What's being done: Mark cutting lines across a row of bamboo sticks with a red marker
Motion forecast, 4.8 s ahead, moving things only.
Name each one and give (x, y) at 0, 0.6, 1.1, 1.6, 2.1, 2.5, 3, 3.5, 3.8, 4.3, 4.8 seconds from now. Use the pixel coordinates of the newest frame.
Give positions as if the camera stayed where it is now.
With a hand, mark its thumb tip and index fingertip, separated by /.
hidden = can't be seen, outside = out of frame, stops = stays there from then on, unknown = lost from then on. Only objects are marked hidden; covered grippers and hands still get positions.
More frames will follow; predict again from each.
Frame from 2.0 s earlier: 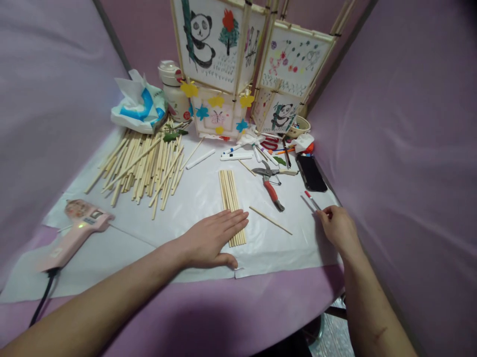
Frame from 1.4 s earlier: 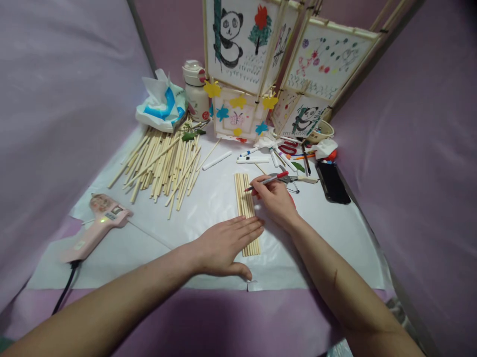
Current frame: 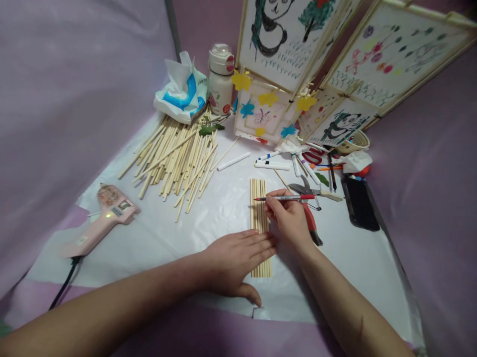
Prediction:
red marker pen: (285, 198) (280, 199) (279, 198) (278, 199) (277, 200) (278, 200) (278, 200) (278, 200) (278, 200) (286, 198) (290, 189)
right hand: (269, 197)/(270, 199) (264, 196)/(267, 204) (262, 195)/(267, 203) (262, 197)/(266, 203) (261, 197)/(266, 205) (262, 198)/(267, 205) (262, 197)/(266, 204) (263, 197)/(267, 204) (262, 197)/(267, 205) (270, 193)/(273, 199) (276, 186)/(278, 185)

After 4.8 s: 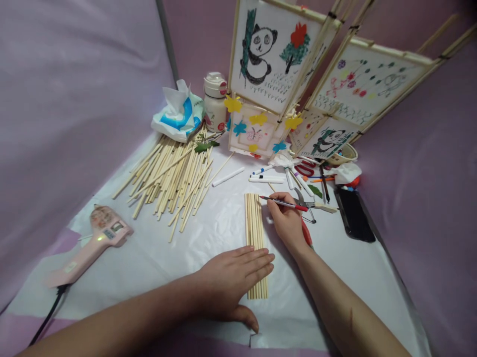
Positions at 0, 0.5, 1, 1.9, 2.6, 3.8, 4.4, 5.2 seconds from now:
red marker pen: (283, 203) (274, 202) (271, 207) stops
left hand: (262, 337)/(276, 269) (261, 326)/(277, 267) (265, 322)/(276, 266) (264, 321)/(276, 266) (264, 323)/(275, 265) stops
right hand: (269, 201)/(271, 199) (261, 199)/(264, 204) (257, 204)/(260, 211) stops

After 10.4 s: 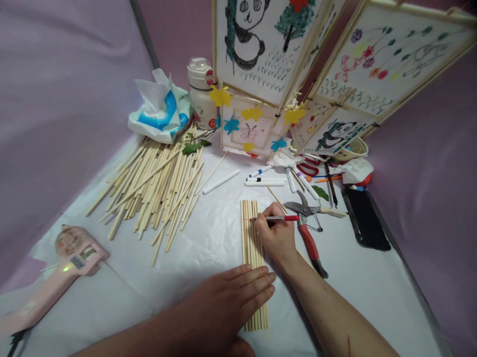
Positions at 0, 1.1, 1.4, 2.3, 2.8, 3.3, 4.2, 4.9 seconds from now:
red marker pen: (274, 218) (277, 217) (276, 217) (283, 217) (280, 217) (280, 217) (293, 217) (290, 214)
right hand: (261, 215)/(266, 224) (263, 214)/(270, 224) (263, 214)/(268, 224) (269, 213)/(274, 223) (266, 214)/(271, 223) (265, 214)/(270, 223) (275, 210)/(275, 218) (272, 209)/(274, 218)

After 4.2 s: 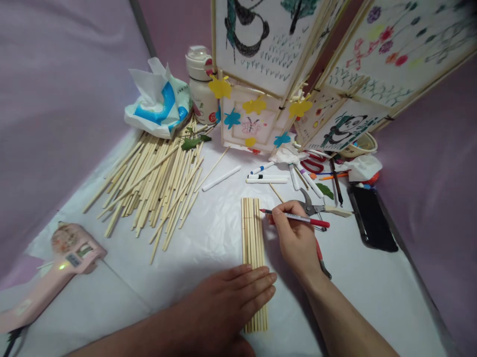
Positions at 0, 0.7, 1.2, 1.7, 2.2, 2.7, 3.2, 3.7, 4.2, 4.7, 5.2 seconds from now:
red marker pen: (295, 217) (292, 214) (291, 212) (284, 215) stops

